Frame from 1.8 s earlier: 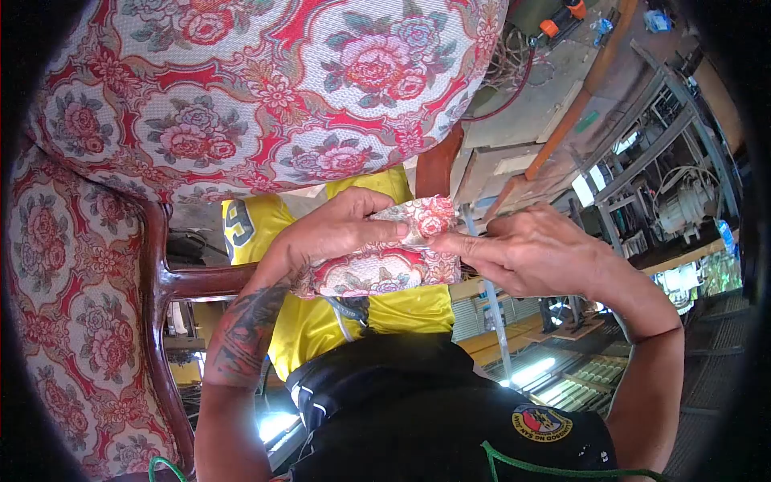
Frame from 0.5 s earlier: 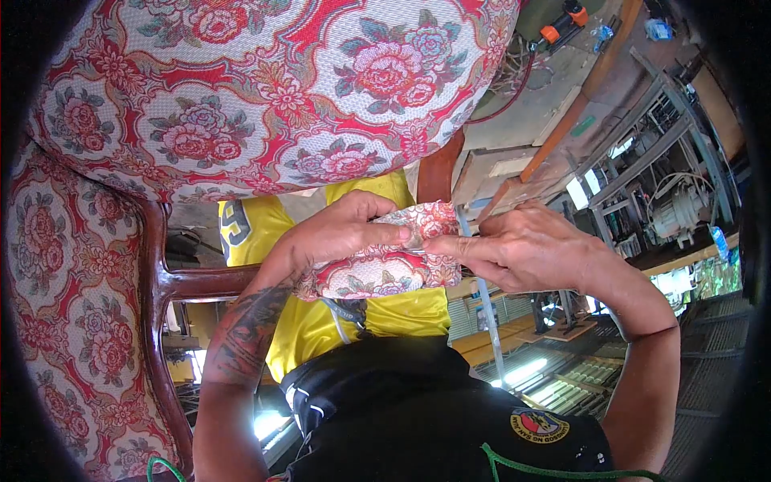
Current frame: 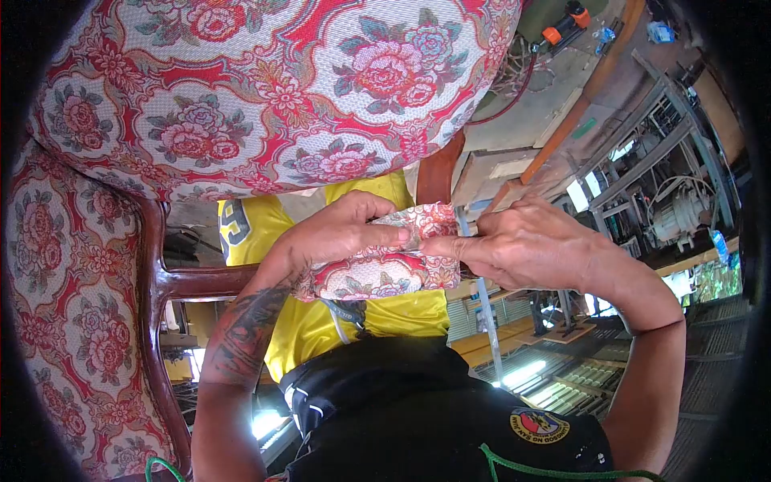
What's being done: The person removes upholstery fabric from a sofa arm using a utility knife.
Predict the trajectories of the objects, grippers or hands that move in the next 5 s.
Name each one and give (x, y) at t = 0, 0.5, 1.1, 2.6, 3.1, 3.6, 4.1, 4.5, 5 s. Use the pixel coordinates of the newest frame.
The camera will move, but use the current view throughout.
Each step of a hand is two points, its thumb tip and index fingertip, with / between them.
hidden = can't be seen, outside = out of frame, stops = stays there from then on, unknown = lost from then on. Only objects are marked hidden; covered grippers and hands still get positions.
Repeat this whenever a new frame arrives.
utility knife: (417, 251) (414, 250) (424, 251) (435, 260) (435, 260) (428, 260) (496, 253) (461, 275) (432, 259)
left hand: (409, 237)/(407, 244) (409, 237)/(407, 243) (413, 238)/(414, 243) (416, 229)/(412, 236) (416, 231)/(410, 238) (418, 230)/(413, 237) (420, 236)/(421, 240) (421, 235)/(423, 235) (417, 232)/(418, 231)
right hand: (481, 261)/(433, 244) (488, 261)/(433, 245) (486, 264)/(440, 244) (475, 281)/(438, 252) (475, 280)/(439, 252) (480, 286)/(441, 257) (504, 282)/(473, 241) (490, 297)/(461, 260) (483, 290)/(446, 259)

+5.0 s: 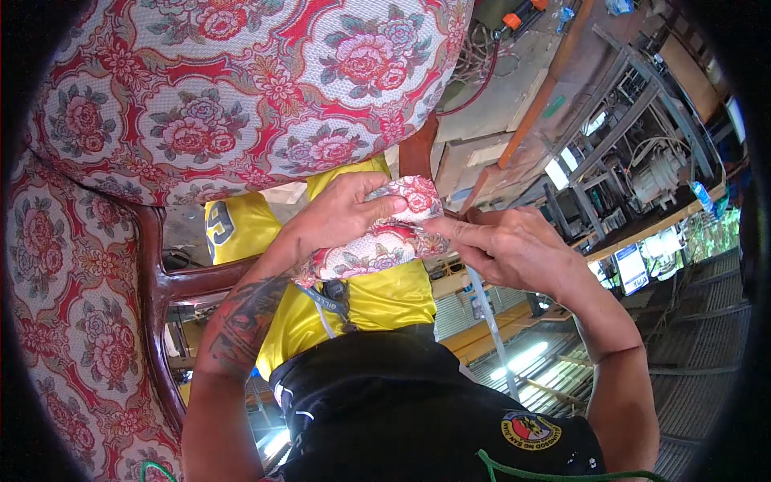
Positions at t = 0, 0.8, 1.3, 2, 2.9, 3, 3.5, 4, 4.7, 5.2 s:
utility knife: (419, 227) (437, 231) (513, 161) (461, 187) (423, 240) (421, 237) (422, 231) (420, 232) (463, 259) (530, 354)
floral upholstery fabric strip: (410, 198) (405, 204) (413, 213) (409, 206) (406, 195) (407, 193) (407, 193) (406, 191) (409, 213) (423, 227)
left hand: (402, 205)/(402, 207) (400, 207)/(401, 212) (400, 216)/(404, 203) (402, 222)/(397, 210) (400, 211)/(403, 201) (397, 208)/(400, 199) (400, 208)/(405, 198) (397, 208)/(402, 198) (388, 218)/(382, 202) (383, 225)/(379, 211)
right hand: (471, 250)/(432, 224) (485, 260)/(444, 227) (499, 192)/(497, 129) (451, 217)/(459, 154) (463, 259)/(433, 233) (464, 253)/(432, 230) (463, 245)/(428, 227) (462, 248)/(428, 228) (494, 266)/(460, 239) (506, 355)/(550, 334)

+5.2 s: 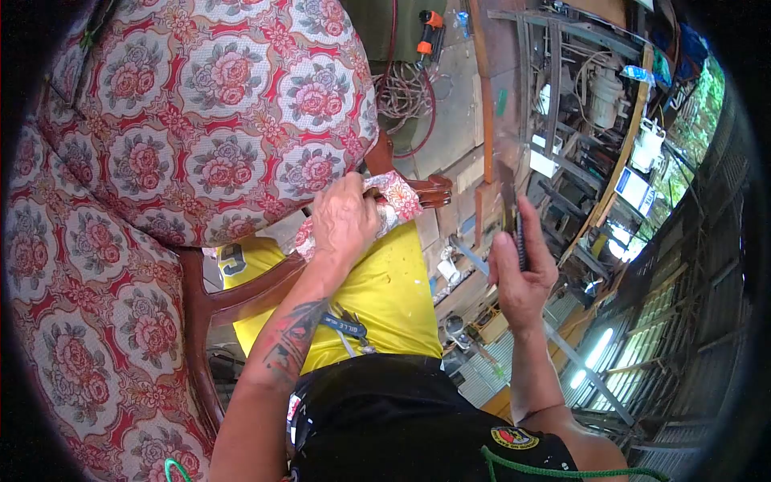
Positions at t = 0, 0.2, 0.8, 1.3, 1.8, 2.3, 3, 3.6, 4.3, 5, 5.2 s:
utility knife: (513, 224) (494, 243) (385, 157) (382, 182) (377, 182) (371, 195) (369, 193) (365, 197) (381, 188) (363, 198) (360, 200)
floral upholstery fabric strip: (392, 188) (388, 184) (369, 188) (365, 188) (363, 188) (364, 190) (363, 190) (365, 189) (364, 191) (361, 195) (359, 195)
left hand: (363, 196)/(357, 189) (361, 183)/(352, 182) (351, 197)/(354, 205) (355, 196)/(355, 202) (356, 194)/(356, 199) (356, 194)/(357, 199) (352, 191)/(357, 199) (359, 196)/(358, 206) (356, 196)/(355, 206) (350, 204)/(353, 216) (350, 204)/(353, 215)
right hand: (495, 237)/(514, 196) (477, 258)/(489, 219) (409, 169)/(372, 151) (402, 181)/(369, 180) (401, 178)/(369, 180) (402, 185)/(370, 188) (401, 180)/(371, 186) (408, 175)/(371, 188) (422, 171)/(388, 179) (399, 187)/(366, 189) (395, 190)/(362, 191)

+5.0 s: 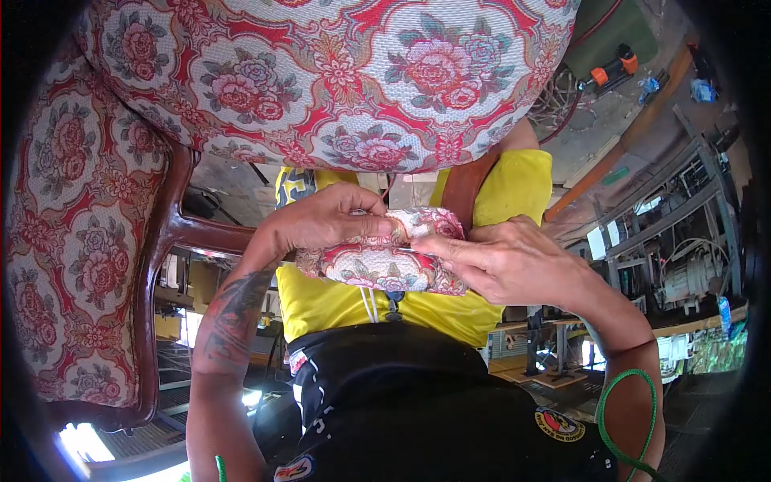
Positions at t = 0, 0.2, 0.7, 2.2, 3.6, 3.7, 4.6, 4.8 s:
utility knife: (407, 249) (402, 248) (400, 246) (415, 248) (389, 245) (389, 245) (377, 246) (379, 245)
right hand: (456, 269)/(419, 241) (449, 268)/(412, 241) (448, 266)/(411, 239) (467, 265)/(428, 239) (436, 261)/(395, 236) (435, 261)/(394, 235) (437, 268)/(389, 239) (445, 269)/(391, 241)

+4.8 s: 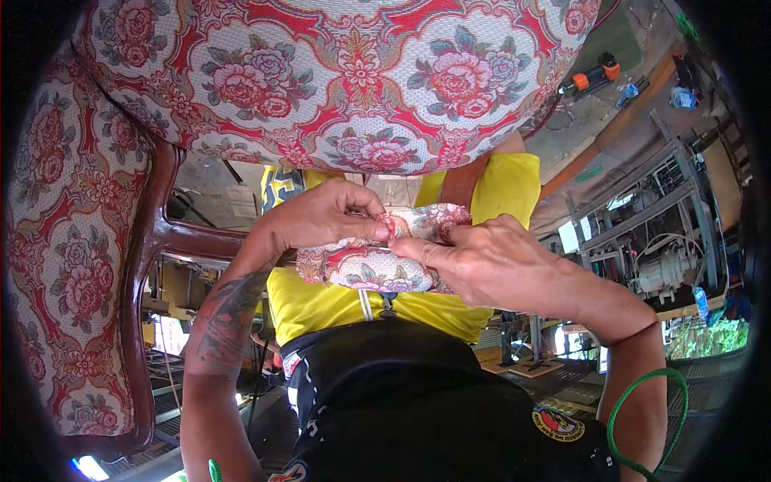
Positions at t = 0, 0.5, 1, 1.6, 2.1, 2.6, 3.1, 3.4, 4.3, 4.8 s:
utility knife: (385, 248) (410, 246) (409, 243) (442, 242) (390, 245) (378, 247) (379, 246) (401, 245) (372, 243) (361, 244)
floral upholstery fabric strip: (407, 222) (410, 221) (396, 224) (391, 228) (389, 222) (390, 224) (391, 222) (395, 223) (373, 224) (374, 223)
left hand: (382, 237)/(383, 233) (384, 232)/(383, 231) (373, 259)/(373, 234) (364, 231)/(361, 236) (363, 226)/(362, 232) (362, 225)/(362, 229) (363, 230)/(360, 230) (363, 230)/(359, 232) (350, 232)/(354, 225) (351, 233)/(353, 226)
right hand: (451, 270)/(399, 245) (471, 272)/(427, 243) (463, 260)/(429, 239) (464, 258)/(423, 233) (429, 255)/(390, 237) (429, 259)/(389, 241) (443, 267)/(395, 243) (461, 265)/(419, 240) (419, 250)/(376, 234) (427, 260)/(378, 239)

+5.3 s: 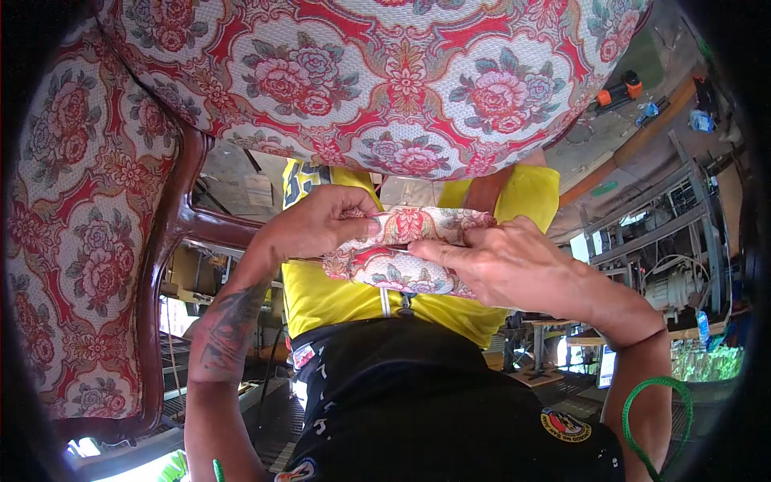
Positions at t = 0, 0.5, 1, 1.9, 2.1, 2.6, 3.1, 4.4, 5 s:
utility knife: (402, 248) (404, 245) (393, 240) (383, 242) (378, 245) (414, 244) (384, 240) (375, 243) (423, 238)
floral upholstery fabric strip: (407, 224) (400, 228) (380, 226) (379, 226) (383, 227) (389, 230) (374, 226) (372, 224) (382, 225)
left hand: (375, 233)/(374, 226) (368, 240)/(367, 227) (362, 243)/(369, 225) (366, 239)/(368, 224) (369, 237)/(368, 228) (367, 233)/(363, 220) stops
right hand: (464, 269)/(421, 246) (464, 256)/(421, 238) (438, 233)/(400, 232) (436, 239)/(396, 232) (449, 245)/(396, 235) (463, 250)/(417, 232) (426, 235)/(395, 233) (432, 234)/(388, 235) (458, 239)/(409, 230)

